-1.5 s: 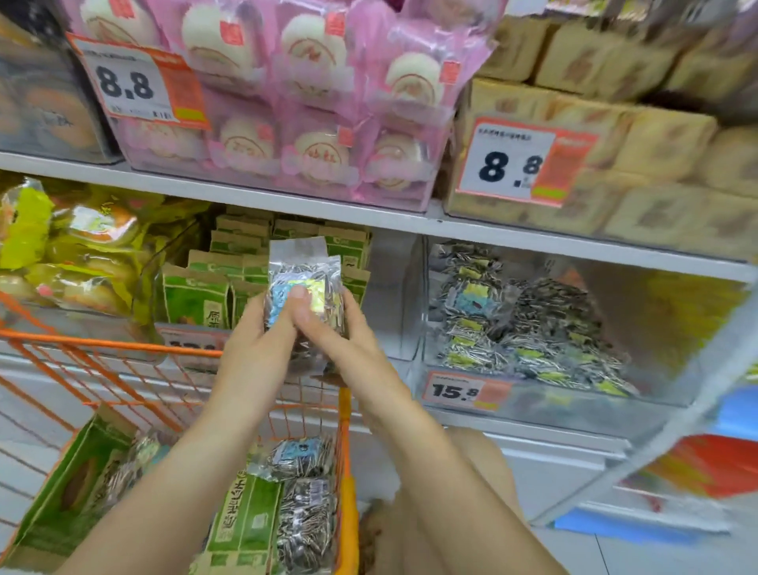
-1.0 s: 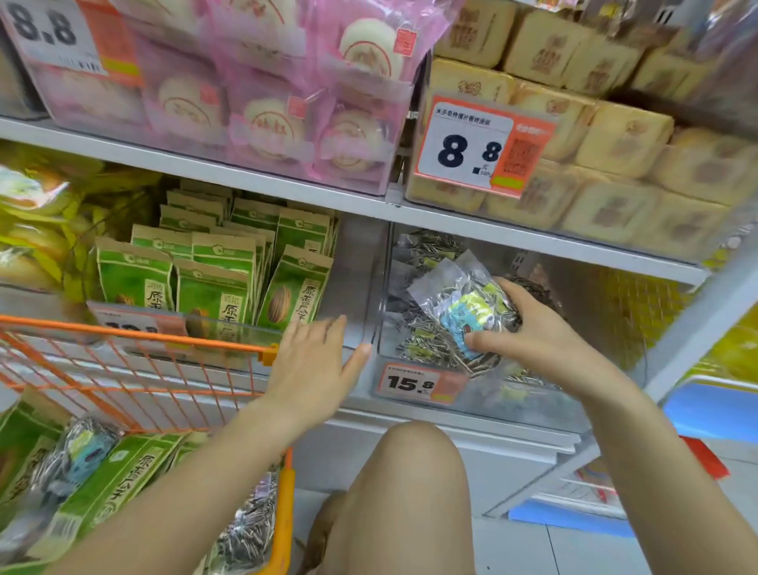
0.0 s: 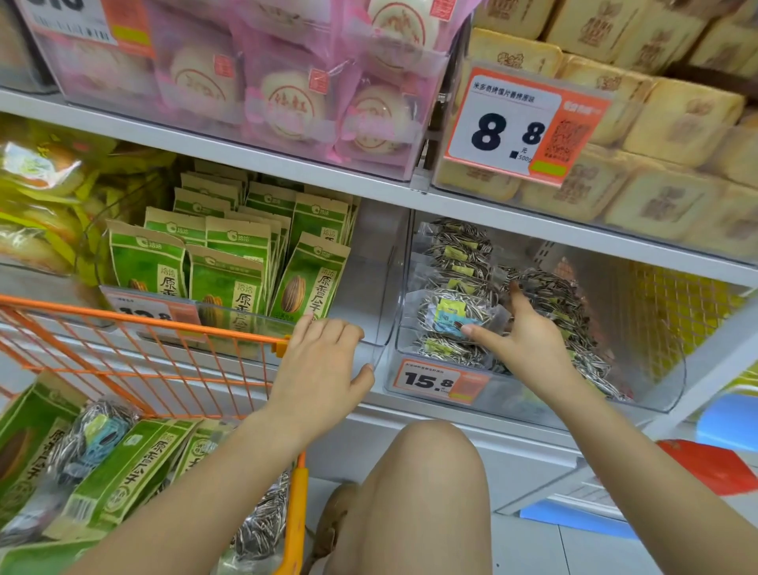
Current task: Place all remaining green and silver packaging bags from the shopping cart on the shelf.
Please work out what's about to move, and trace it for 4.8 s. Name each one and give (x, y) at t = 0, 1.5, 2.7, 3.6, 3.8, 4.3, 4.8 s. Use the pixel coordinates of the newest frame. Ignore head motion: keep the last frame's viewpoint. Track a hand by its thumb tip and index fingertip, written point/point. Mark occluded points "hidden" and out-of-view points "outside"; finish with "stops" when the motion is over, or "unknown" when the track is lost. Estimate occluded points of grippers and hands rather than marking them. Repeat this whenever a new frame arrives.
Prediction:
silver sunflower seed bag: (450, 315) (431, 322) stops
silver sunflower seed bag: (263, 519) (221, 538) (57, 404) (133, 404) (136, 396) (113, 333) (164, 323)
silver sunflower seed bag: (89, 441) (89, 441) (89, 441) (89, 448) (114, 434) (43, 403) (88, 324)
left hand: (370, 364)/(357, 345) (68, 411)/(68, 423) (51, 410)/(70, 374) (97, 439)/(83, 430) (115, 436)/(91, 389) (2, 407)/(37, 352) (47, 356)/(68, 317)
right hand: (462, 324)/(509, 279) (255, 494)/(231, 494) (134, 369)/(110, 398) (148, 399)/(183, 371) (145, 395)/(189, 359) (136, 355)/(170, 317) (177, 336)/(224, 299)

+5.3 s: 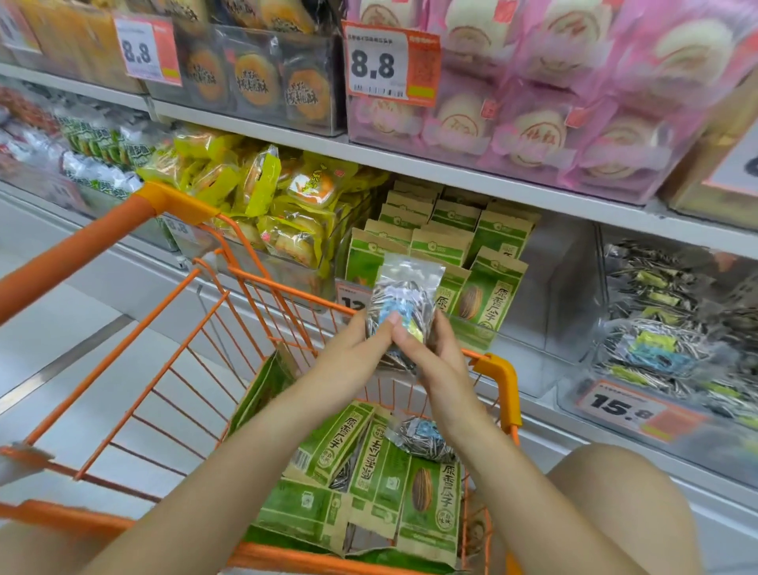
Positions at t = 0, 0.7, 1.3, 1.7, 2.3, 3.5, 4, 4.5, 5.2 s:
silver sunflower seed bag: (415, 332) (659, 312) (662, 366) (656, 370) stops
silver sunflower seed bag: (402, 306) (697, 328) (695, 380) (737, 370) outside (754, 287) (747, 293) (739, 287) (724, 283)
left hand: (398, 309)/(394, 300) (527, 323)/(494, 296) (496, 346)/(478, 324) stops
right hand: (388, 326)/(424, 295) (675, 365)/(675, 285) (686, 407)/(678, 350) (724, 398)/(743, 368) outside (757, 288)/outside outside (747, 291)/outside (409, 407)/(406, 384)

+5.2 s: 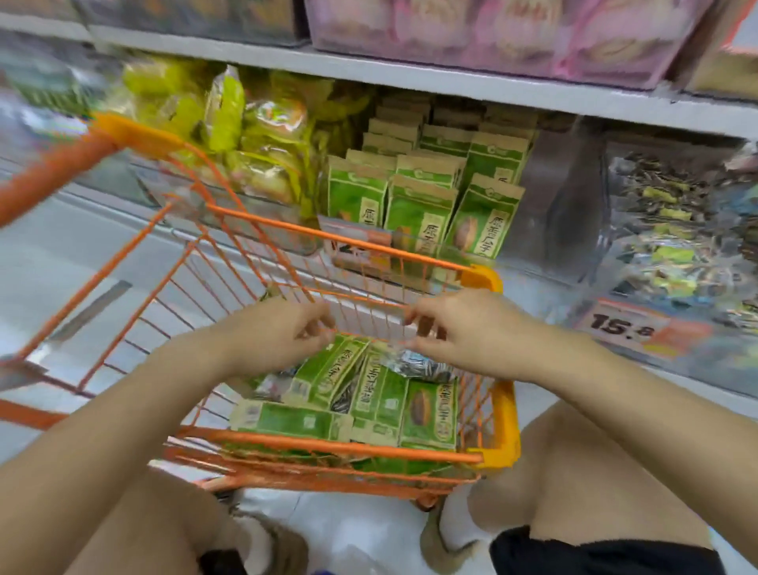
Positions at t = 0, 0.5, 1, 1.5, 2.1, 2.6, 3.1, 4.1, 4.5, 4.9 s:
green sunflower seed packet: (268, 299) (249, 317) (254, 329) (270, 339) (345, 279) (357, 294) (379, 262) (449, 205) (538, 140) (498, 206)
green sunflower seed packet: hidden hidden hidden hidden hidden (274, 452) (321, 263) (468, 214) (554, 157) (492, 224)
left hand: (338, 333)/(337, 323) (277, 366)/(259, 377) (261, 344)/(251, 350) (252, 356)/(267, 343) (297, 351)/(296, 338) (279, 464)/(278, 447) (314, 257)/(326, 254) (360, 259)/(341, 229) (361, 285)/(344, 231) (357, 289)/(343, 227)
right hand: (399, 336)/(396, 316) (415, 399)/(411, 353) (399, 411)/(398, 358) (348, 355)/(357, 330) (346, 274)/(344, 259) (349, 289)/(348, 262) (367, 228)/(377, 221) (470, 222)/(466, 198) (521, 193)/(558, 147) (483, 240)/(490, 228)

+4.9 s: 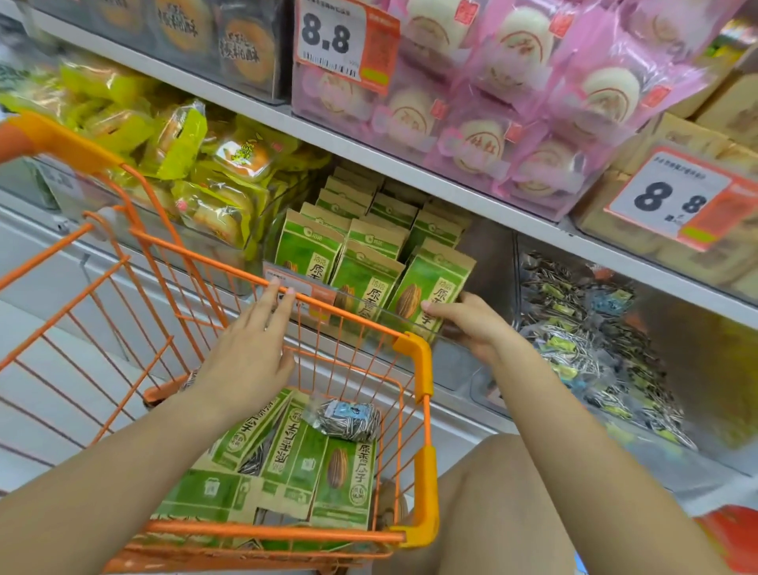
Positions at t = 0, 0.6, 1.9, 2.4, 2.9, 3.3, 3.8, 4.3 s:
green sunflower seed packet: (434, 279) (438, 247) stops
silver sunflower seed bag: (346, 418) (346, 418) (346, 418) (335, 424) (258, 363) (236, 356) (300, 380) (298, 376)
left hand: (295, 344)/(291, 280) (295, 342)/(290, 277) (216, 390)/(214, 364) (198, 405)/(184, 395) (224, 302)/(234, 331) (233, 331)/(241, 327) (202, 359)/(182, 366) (204, 396)/(190, 395)
right hand: (419, 308)/(425, 297) (416, 298)/(432, 280) (301, 394)/(304, 380) (346, 449)/(338, 410) (263, 372)/(237, 361) (206, 370)/(244, 299) (293, 392)/(313, 370) (287, 386)/(308, 359)

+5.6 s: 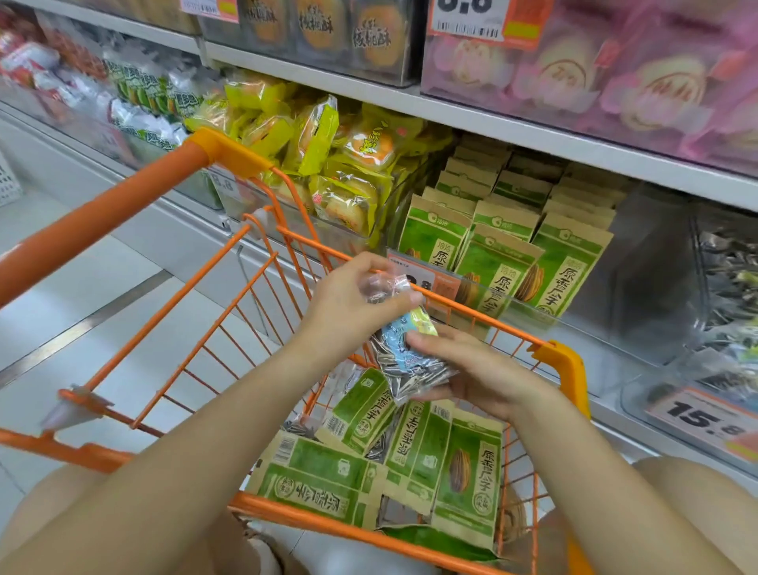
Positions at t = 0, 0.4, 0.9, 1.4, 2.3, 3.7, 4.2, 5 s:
silver sunflower seed bag: (412, 353) (419, 339) (692, 360) outside outside outside outside outside
silver sunflower seed bag: (405, 334) (427, 327) (709, 352) outside outside outside outside outside
left hand: (422, 295)/(402, 275) (424, 261)/(423, 270) (657, 247)/(636, 253) (737, 360)/(655, 300) (716, 369)/(644, 337) (701, 365)/(646, 349) (706, 369)/(644, 345) (376, 424)/(358, 394)
right hand: (396, 341)/(394, 331) (430, 335)/(397, 322) (646, 365)/(601, 318) outside outside outside outside (496, 401)/(470, 365)

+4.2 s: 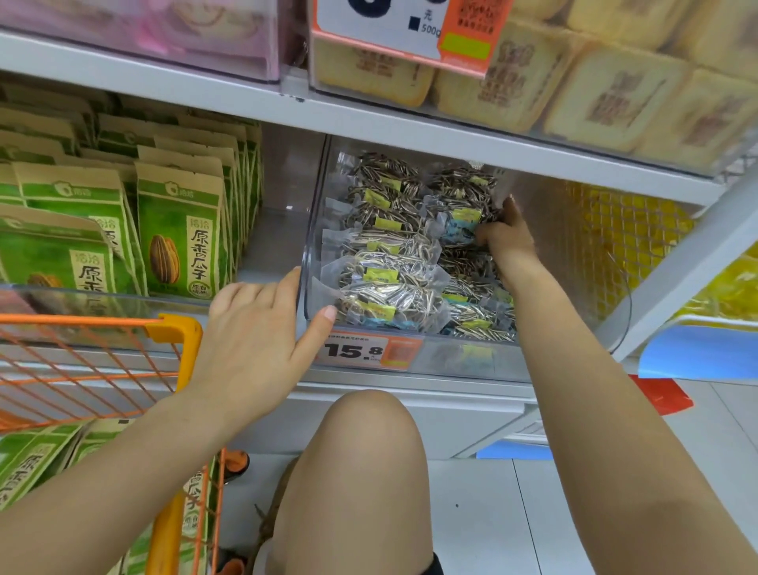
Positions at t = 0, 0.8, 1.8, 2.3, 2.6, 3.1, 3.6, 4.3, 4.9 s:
silver sunflower seed bag: (464, 217) (354, 268) hidden hidden hidden hidden hidden hidden hidden
silver sunflower seed bag: (462, 224) (357, 278) hidden hidden hidden hidden hidden hidden hidden
green sunflower seed packet: outside outside outside outside outside outside outside outside (38, 292)
left hand: (326, 305)/(296, 293) outside outside outside outside outside outside/(32, 570) outside outside
right hand: (479, 240)/(502, 199) outside outside outside outside outside outside outside (11, 286)/(95, 268)

